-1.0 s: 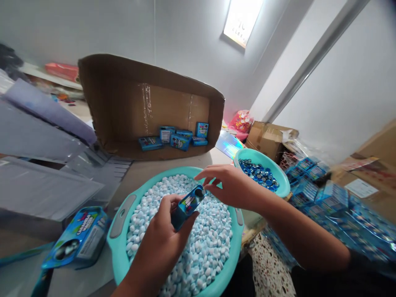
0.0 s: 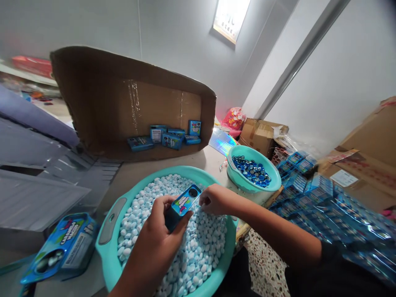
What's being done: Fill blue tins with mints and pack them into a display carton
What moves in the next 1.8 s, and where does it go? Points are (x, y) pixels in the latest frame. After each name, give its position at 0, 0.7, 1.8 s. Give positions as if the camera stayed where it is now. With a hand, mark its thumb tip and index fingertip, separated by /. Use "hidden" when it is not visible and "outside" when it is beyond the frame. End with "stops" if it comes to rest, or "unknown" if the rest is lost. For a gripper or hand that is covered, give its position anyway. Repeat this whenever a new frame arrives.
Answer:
right hand: (207, 207)/(201, 208) (191, 195)/(191, 195) unknown

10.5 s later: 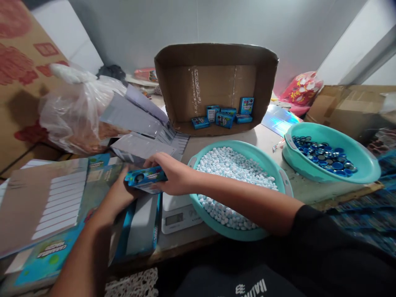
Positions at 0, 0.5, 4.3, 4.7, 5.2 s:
blue mint tin: (146, 179) (165, 182) (240, 151) (241, 152) (249, 148)
left hand: (145, 186)/(131, 168) (161, 194)/(148, 177) unknown
right hand: (153, 187)/(146, 169) (175, 182)/(174, 180) (244, 162)/(236, 163) (246, 159)/(236, 160) (255, 153)/(250, 141)

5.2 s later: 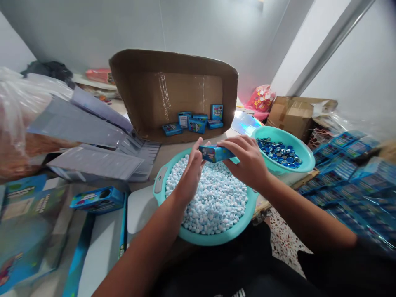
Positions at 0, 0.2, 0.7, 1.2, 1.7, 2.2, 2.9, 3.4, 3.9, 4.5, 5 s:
blue mint tin: (215, 153) (200, 159) (114, 198) (132, 204) (132, 204) (132, 204) (131, 179) (212, 165) (216, 165) (218, 159) (114, 203)
left hand: (198, 149)/(204, 140) (186, 153)/(186, 151) (59, 196)/(101, 191) (52, 218)/(93, 202) (160, 215)/(157, 198) (207, 218)/(215, 210) (88, 172)/(115, 172) (206, 150)/(208, 159) unknown
right hand: (222, 157)/(216, 147) (197, 168)/(201, 151) (180, 211)/(171, 191) (185, 205)/(180, 206) (199, 182)/(191, 188) (193, 179)/(193, 180) (179, 201)/(177, 160) (217, 180)/(218, 164) (217, 176)/(220, 161) (229, 168)/(231, 156) (199, 210)/(191, 198)

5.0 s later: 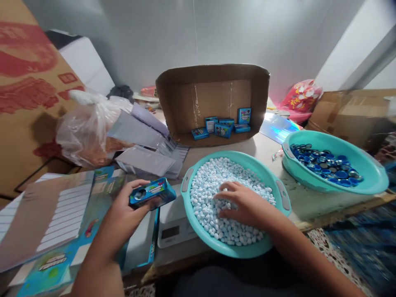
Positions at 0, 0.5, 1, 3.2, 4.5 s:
blue mint tin: (152, 194) (154, 197) (154, 197) (238, 180) (161, 199)
left hand: (161, 195)/(150, 183) (193, 206)/(194, 195) (239, 231)/(237, 236) unknown
right hand: (220, 214)/(213, 200) (230, 191)/(227, 196) (237, 183)/(235, 186) (242, 190)/(246, 177) (226, 205)/(221, 205)

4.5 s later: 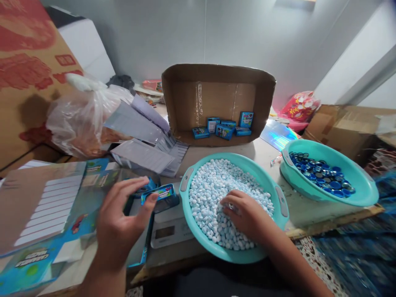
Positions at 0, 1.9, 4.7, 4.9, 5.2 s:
left hand: (164, 199)/(156, 183) (182, 218)/(186, 211) unknown

